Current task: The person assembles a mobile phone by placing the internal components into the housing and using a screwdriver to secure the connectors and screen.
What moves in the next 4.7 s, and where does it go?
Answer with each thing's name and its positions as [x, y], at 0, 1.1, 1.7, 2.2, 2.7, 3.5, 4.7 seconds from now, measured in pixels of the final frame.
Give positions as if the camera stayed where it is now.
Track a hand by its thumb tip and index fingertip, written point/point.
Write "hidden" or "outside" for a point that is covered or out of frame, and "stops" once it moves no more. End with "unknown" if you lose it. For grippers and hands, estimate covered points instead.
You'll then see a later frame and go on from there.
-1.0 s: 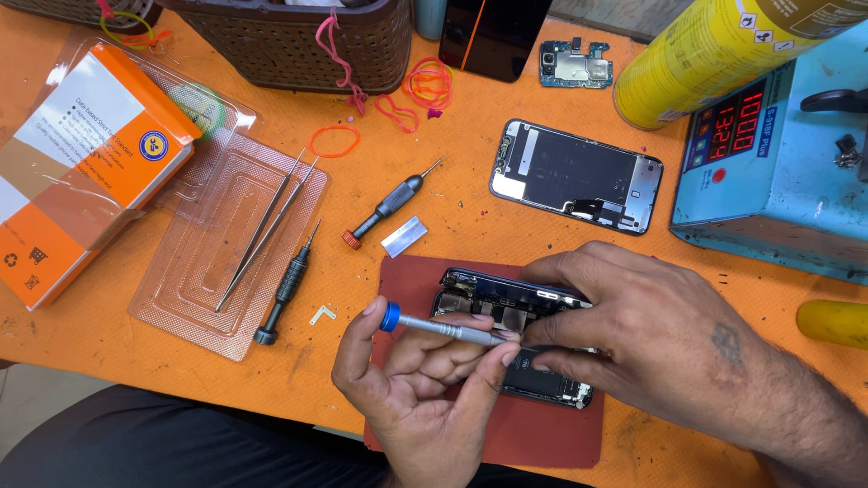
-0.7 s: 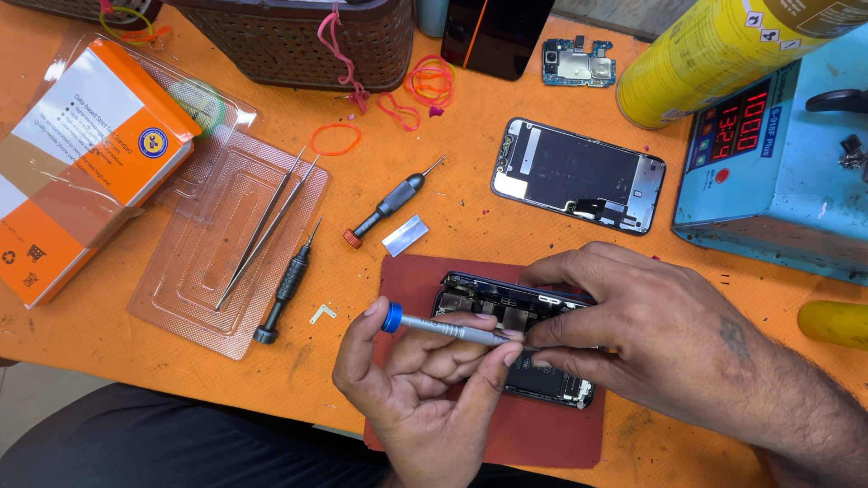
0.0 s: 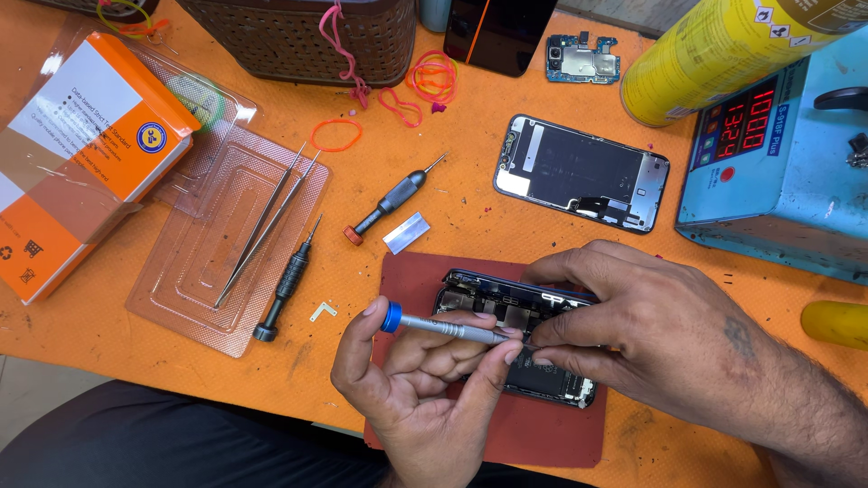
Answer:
silver screwdriver with blue cap: [445, 328] [462, 319] [477, 310] [518, 310] [507, 314] [527, 315] [442, 349]
left hand: [501, 350]/[384, 305] [489, 317]/[441, 312] [497, 309]/[463, 304] [521, 324]/[538, 310] [524, 316]/[539, 309] [516, 316]/[548, 320] [473, 342]/[410, 323]
right hand: [551, 369]/[541, 340] [588, 351]/[572, 332] [600, 353]/[575, 332] [598, 352]/[579, 332] [594, 344]/[576, 323] [597, 344]/[573, 319] [594, 351]/[582, 328]

